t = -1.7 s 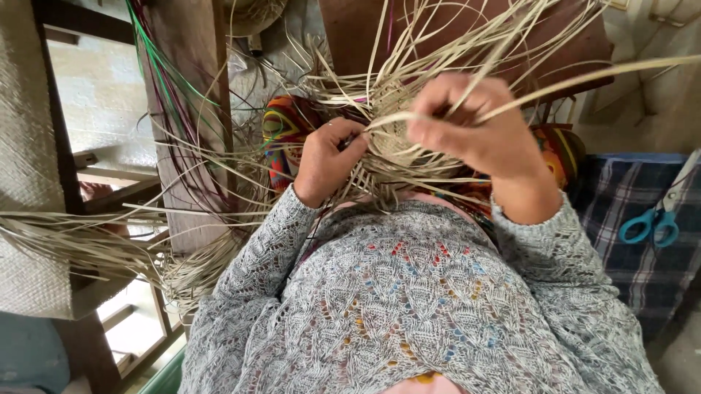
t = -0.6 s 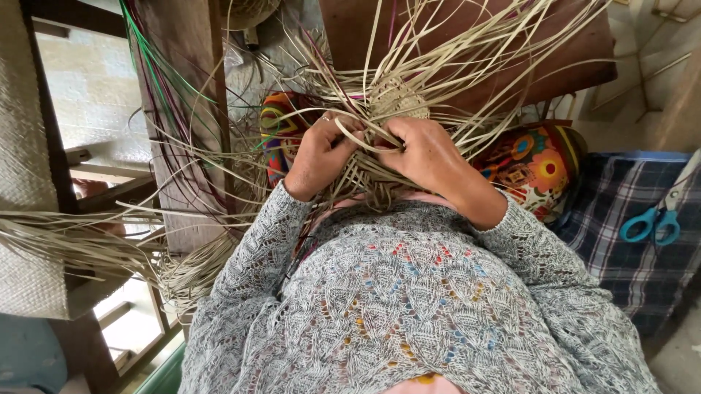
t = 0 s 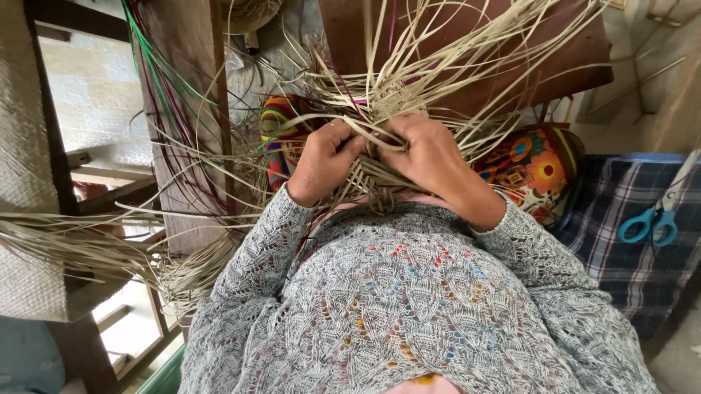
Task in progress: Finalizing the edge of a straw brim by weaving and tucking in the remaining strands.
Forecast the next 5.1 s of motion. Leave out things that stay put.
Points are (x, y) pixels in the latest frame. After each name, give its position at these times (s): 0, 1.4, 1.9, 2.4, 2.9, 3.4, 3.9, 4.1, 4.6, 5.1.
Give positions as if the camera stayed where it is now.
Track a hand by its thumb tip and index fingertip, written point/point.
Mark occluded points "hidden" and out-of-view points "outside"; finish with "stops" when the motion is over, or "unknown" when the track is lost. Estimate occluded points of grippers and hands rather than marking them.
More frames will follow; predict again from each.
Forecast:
left hand: (366, 133)/(366, 143) (373, 136)/(378, 134) (376, 139)/(371, 138) (371, 130)/(362, 140) (366, 128)/(362, 134) (368, 125)/(366, 132) (373, 127)/(371, 129) (356, 139)/(366, 127) (346, 122)/(350, 125) (305, 132)/(325, 126)
right hand: (377, 158)/(390, 156) (392, 157)/(395, 151) (388, 120)/(390, 126) (404, 139)/(392, 122) (409, 165)/(411, 172) outside (361, 178)/(355, 180) (337, 203)/(330, 199) (415, 266)/(390, 272) (351, 122)/(350, 101)

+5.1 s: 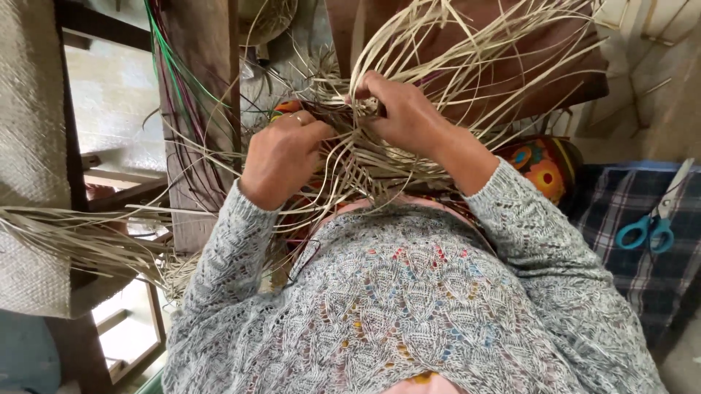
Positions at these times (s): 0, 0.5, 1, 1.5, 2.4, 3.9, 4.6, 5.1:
woven straw piece with loose strands: (383, 136) (388, 135) (397, 131) (388, 139) (393, 148) (398, 139) (399, 145) (398, 145)
left hand: (313, 135)/(333, 130) (145, 85)/(128, 63) (367, 116)/(357, 124) (365, 132)/(361, 141) (377, 156)/(382, 154) (373, 147)/(375, 144) (376, 147)/(377, 145) (385, 141)/(388, 136)
right hand: (357, 126)/(357, 107) (378, 111)/(378, 97) (420, 111)/(415, 76) (384, 145)/(379, 140) (377, 145)/(372, 139) (377, 176)/(384, 176) (390, 132)/(387, 129) (377, 130)/(387, 125)

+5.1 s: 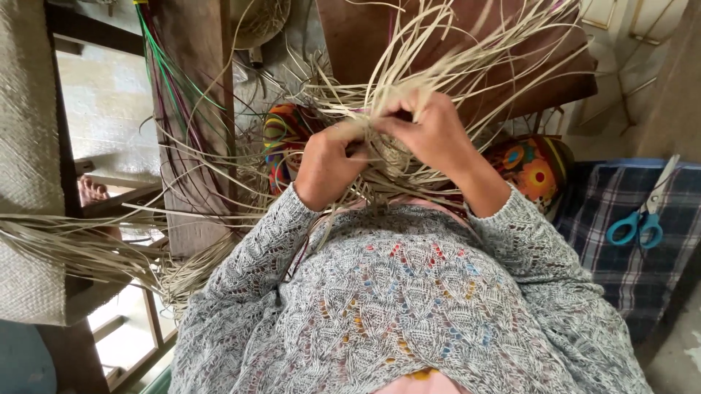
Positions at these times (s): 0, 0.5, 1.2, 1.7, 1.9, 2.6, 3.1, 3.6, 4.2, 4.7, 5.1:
left hand: (379, 141)/(382, 136) (362, 143)/(364, 150) (364, 140)/(360, 150) (386, 150)/(376, 159) (387, 159)/(381, 164) (382, 155)/(376, 159) (368, 138)/(357, 153) (373, 139)/(364, 156) (371, 139)/(345, 159) (369, 138)/(363, 153) (373, 136)/(366, 159)
right hand: (371, 130)/(380, 125) (388, 113)/(387, 122) (388, 166)/(392, 160) (380, 124)/(383, 125) (375, 123)/(376, 129) (386, 161)/(403, 161) (398, 144)/(404, 144) (374, 129)/(372, 128) (480, 35)/outside (391, 140)/(384, 138) (417, 166)/(410, 160)

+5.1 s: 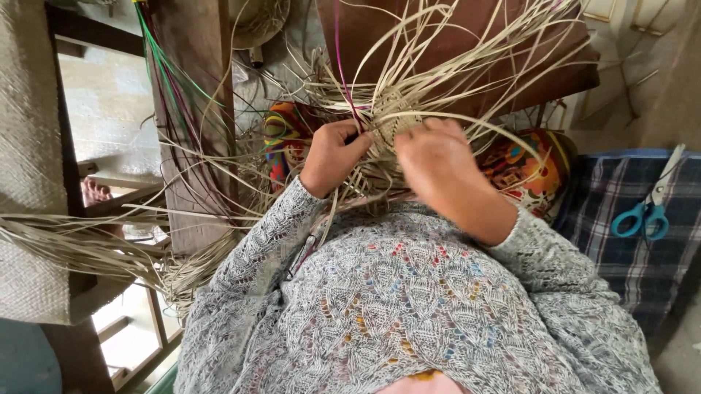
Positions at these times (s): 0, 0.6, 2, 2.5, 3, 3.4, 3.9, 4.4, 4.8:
left hand: (374, 132)/(367, 155) (364, 126)/(351, 159) (275, 141)/(278, 144) (301, 105)/(312, 75) (352, 135)/(334, 131) (342, 134)/(345, 142) (353, 143)/(354, 146) (351, 141)/(356, 137) (347, 146)/(354, 132)
right hand: (418, 161)/(411, 155) (396, 177)/(380, 190) (368, 169)/(385, 161) (369, 158)/(386, 171) (369, 162)/(388, 167) (369, 158)/(390, 165) (374, 148)/(374, 146) (374, 155)/(365, 139) (387, 159)/(361, 140)

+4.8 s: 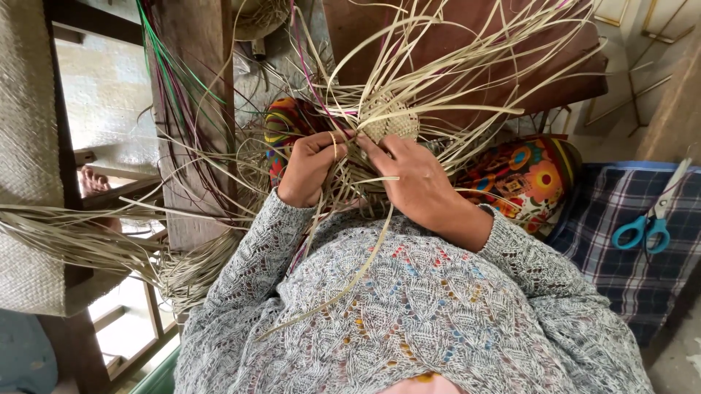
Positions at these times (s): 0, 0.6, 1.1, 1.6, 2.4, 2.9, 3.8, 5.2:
woven straw piece with loose strands: (383, 135) (386, 135) (385, 135) (385, 135) (386, 136) (386, 135) (381, 141) (392, 152)
left hand: (349, 147)/(356, 133) (352, 149)/(358, 133) (348, 147)/(355, 133) (349, 144)/(355, 131) (350, 144)/(355, 130) (352, 146)/(356, 129) (350, 148)/(350, 160) (365, 159)/(371, 160)
right hand: (389, 162)/(363, 142) (387, 165)/(362, 145) (389, 165)/(359, 140) (393, 150)/(368, 131) (388, 165)/(365, 144) (389, 153)/(369, 137) (452, 146)/(438, 136) (366, 157)/(371, 148)

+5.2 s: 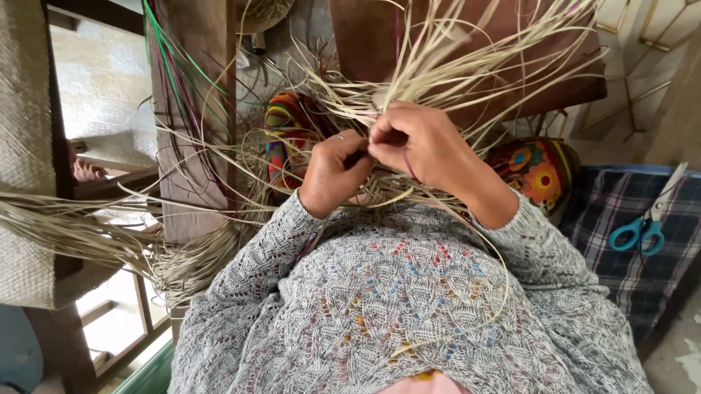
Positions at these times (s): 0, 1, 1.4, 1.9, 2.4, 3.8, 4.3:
woven straw piece with loose strands: (396, 149) (400, 148) (399, 151) (396, 151) (396, 150) (394, 127) (409, 128)
left hand: (369, 156)/(375, 157) (377, 147)/(385, 143) (376, 143)/(383, 141) (380, 144)/(378, 145) (376, 140)/(381, 138) (371, 119)/(369, 120) (401, 99)/(401, 110)
right hand: (371, 153)/(376, 144) (406, 159)/(413, 175) (387, 158)/(391, 149) (375, 137)/(379, 131) (405, 158)/(412, 155) (698, 65)/(692, 71) (391, 197)/(419, 170)

